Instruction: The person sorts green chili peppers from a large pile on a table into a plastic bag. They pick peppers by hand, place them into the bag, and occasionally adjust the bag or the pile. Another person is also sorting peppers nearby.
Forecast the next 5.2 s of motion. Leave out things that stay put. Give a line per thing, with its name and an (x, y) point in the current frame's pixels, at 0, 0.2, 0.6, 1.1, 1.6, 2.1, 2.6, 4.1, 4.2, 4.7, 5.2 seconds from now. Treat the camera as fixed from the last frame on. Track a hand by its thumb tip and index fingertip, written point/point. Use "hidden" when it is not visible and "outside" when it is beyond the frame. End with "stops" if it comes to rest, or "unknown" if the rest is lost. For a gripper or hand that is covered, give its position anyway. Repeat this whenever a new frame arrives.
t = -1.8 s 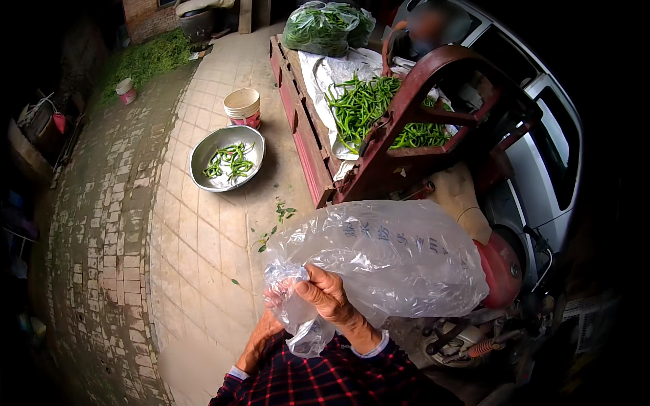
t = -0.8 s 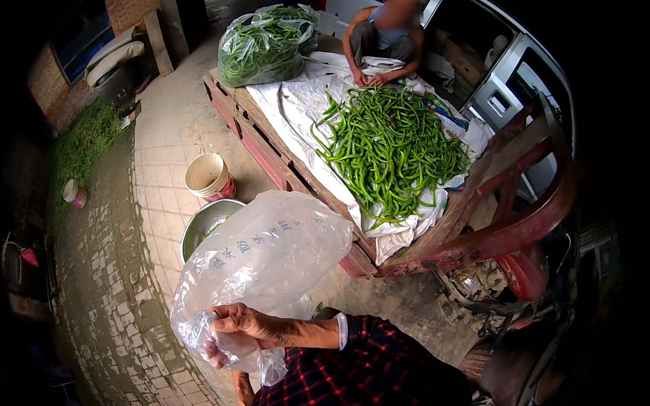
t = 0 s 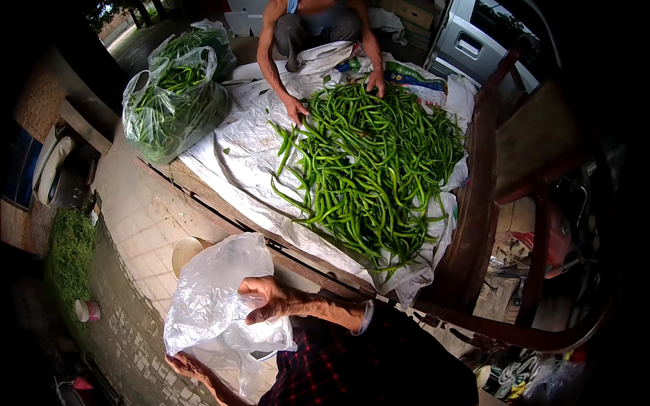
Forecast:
clear plastic bag with blue print: (218, 299) (225, 268) (228, 228) (219, 196) (254, 185) (242, 189) (228, 179) (252, 127) (255, 136) (266, 150) (269, 155)
small handful of green chili peppers: hidden hidden hidden hidden hidden hidden (412, 195) (274, 156) (271, 156) (282, 162) (282, 162)
left hand: (173, 351)/(171, 347) (190, 302)/(161, 282) (136, 238)/(129, 226) (137, 175)/(139, 170) (183, 180)/(183, 159) (172, 166)/(168, 151) (153, 107)/(154, 102) (227, 72)/(236, 74) (220, 82)/(225, 75) (230, 137)/(216, 126) (241, 162)/(242, 166)
right hand: (248, 323)/(239, 300) (261, 249)/(267, 243) (304, 195)/(307, 197) (287, 220)/(301, 207) (344, 218)/(364, 184) (353, 215)/(361, 198) (402, 202)/(410, 188) (275, 170)/(280, 163) (276, 169)/(282, 156) (259, 195)/(268, 191) (379, 186)/(405, 183)

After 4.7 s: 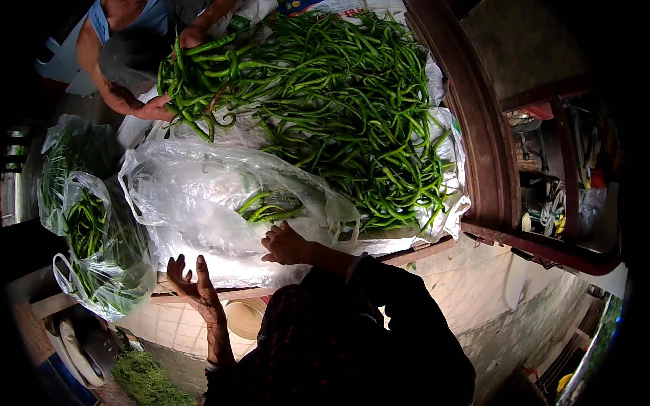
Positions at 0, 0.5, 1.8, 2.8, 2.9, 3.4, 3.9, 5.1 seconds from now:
clear plastic bag with blue print: (229, 208) (241, 215) (224, 226) (198, 278) (196, 282) (193, 281) (189, 269) (213, 229)
handful of curved green chili peppers: hidden hidden (502, 172) (430, 250) (329, 255) (207, 256) (202, 250) hidden
left hand: (200, 259)/(172, 258) (227, 253)/(230, 254) (210, 290)/(221, 268) (211, 302)/(206, 274) (210, 305)/(202, 279) (217, 315)/(187, 290) (212, 323)/(184, 300) (197, 291)/(194, 280)
right hand: (268, 257)/(270, 244) (371, 152)/(393, 131) (518, 150)/(504, 112) (432, 245)/(414, 181) (312, 252)/(306, 215) (201, 261)/(212, 248) (201, 275)/(192, 258) (292, 194)/(289, 197)

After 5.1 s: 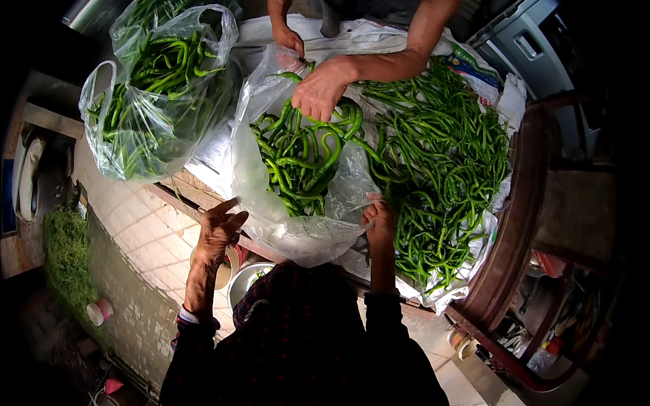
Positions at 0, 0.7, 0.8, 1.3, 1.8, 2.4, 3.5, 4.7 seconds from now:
clear plastic bag with blue print: (300, 173) (304, 176) (300, 188) (291, 171) (344, 191) (336, 191) (336, 185) (340, 196)
handful of green chili peppers: hidden hidden hidden hidden hidden hidden (470, 168) (511, 192)
left hand: (245, 214)/(241, 201) (121, 234)/(125, 222) (107, 253)/(107, 248) (153, 213)/(150, 209) (309, 313)/(325, 241) (330, 297)/(346, 291) (357, 300)/(361, 302) (373, 322)/(378, 301)
right hand: (378, 198)/(370, 198) (474, 244)/(458, 207) (474, 280)/(460, 251) (404, 222)/(388, 204) (361, 260)/(356, 235) (420, 261)/(450, 246) (452, 189)/(463, 165) (499, 207)/(505, 197)

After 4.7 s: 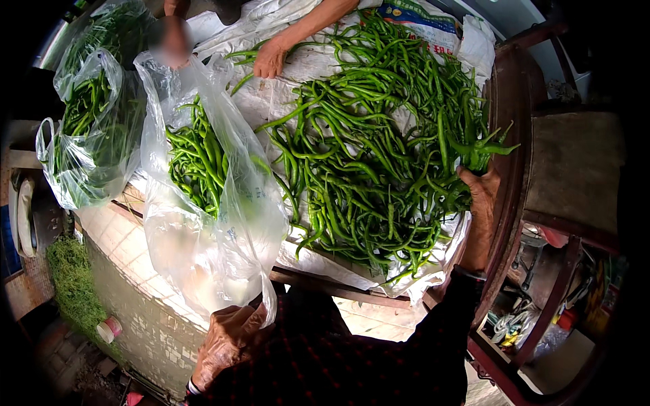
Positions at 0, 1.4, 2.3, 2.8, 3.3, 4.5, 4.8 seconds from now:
clear plastic bag with blue print: (208, 193) (193, 188) (178, 188) (192, 192) (186, 185) (189, 179) (191, 179)
handful of green chili peppers: (475, 147) (174, 123) hidden hidden hidden hidden hidden
left hand: (270, 329)/(268, 306) (193, 238)/(195, 224) (78, 253)/(77, 240) (80, 242)/(81, 228) (80, 245)/(82, 233) (87, 246)/(90, 237) (94, 249)/(95, 242)
right hand: (460, 169)/(469, 155) (166, 141)/(179, 114) (219, 213)/(223, 197) (386, 252)/(400, 228) (381, 265)/(398, 218) (391, 235)/(401, 220) (412, 190)/(423, 175)

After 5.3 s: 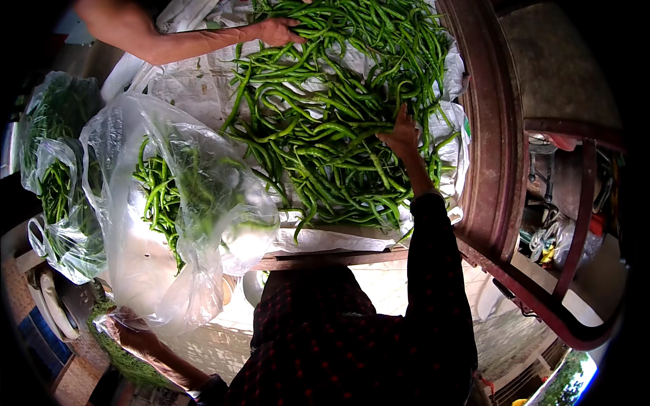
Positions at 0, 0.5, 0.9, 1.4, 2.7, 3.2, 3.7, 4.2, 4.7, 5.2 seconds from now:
clear plastic bag with blue print: (175, 213) (178, 213) (169, 216) (163, 216) (171, 249) (173, 238) (152, 268) (148, 258) (142, 262) (143, 289)
bunch of long green chili peppers: hidden (362, 101) (398, 73) hidden hidden hidden hidden hidden hidden hidden
long green chili pepper: hidden hidden hidden hidden (321, 173) (347, 187) (217, 177) hidden hidden hidden
short green chili pepper: hidden hidden hidden hidden hidden hidden hidden hidden (159, 168) (226, 334)
left hand: (111, 319)/(117, 311) (117, 321)/(117, 313) (112, 321)/(109, 311) (103, 331)/(95, 321) (106, 318)/(101, 308) (105, 318)/(99, 312) (118, 332)/(115, 321) (127, 332)/(125, 322) (120, 322)/(121, 313) (110, 303)/(109, 295)
right hand: (377, 137)/(406, 103) (368, 116)/(375, 109) (361, 55)/(346, 49) (243, 197)/(241, 179) (331, 179)/(333, 182) (359, 197)/(338, 198) (164, 207)/(156, 188) (178, 265)/(172, 255) (182, 169)/(179, 159) (235, 327)/(228, 320)

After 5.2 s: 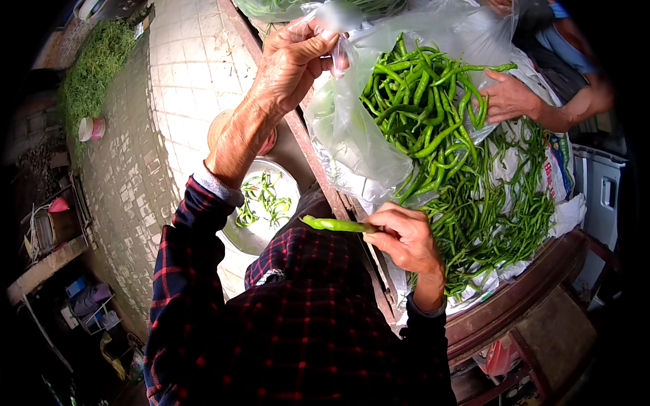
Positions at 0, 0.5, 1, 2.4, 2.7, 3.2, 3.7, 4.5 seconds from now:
clear plastic bag with blue print: (401, 112) (411, 120) (426, 113) (437, 80) (440, 80) (439, 109) (459, 119) (460, 126)
left hand: (329, 32)/(340, 32) (328, 33)/(342, 32) (322, 41)/(333, 39) (263, 8)/(273, 18) (263, 10)/(277, 23) outside (406, 124)/(421, 120) (412, 123)/(435, 121)
right hand: (368, 236)/(371, 224) (300, 227)/(301, 217) (429, 174)/(440, 176) (457, 224)/(465, 218) (449, 255)/(460, 246) (419, 277)/(431, 261) (410, 262)/(420, 251) (414, 261)/(426, 251)

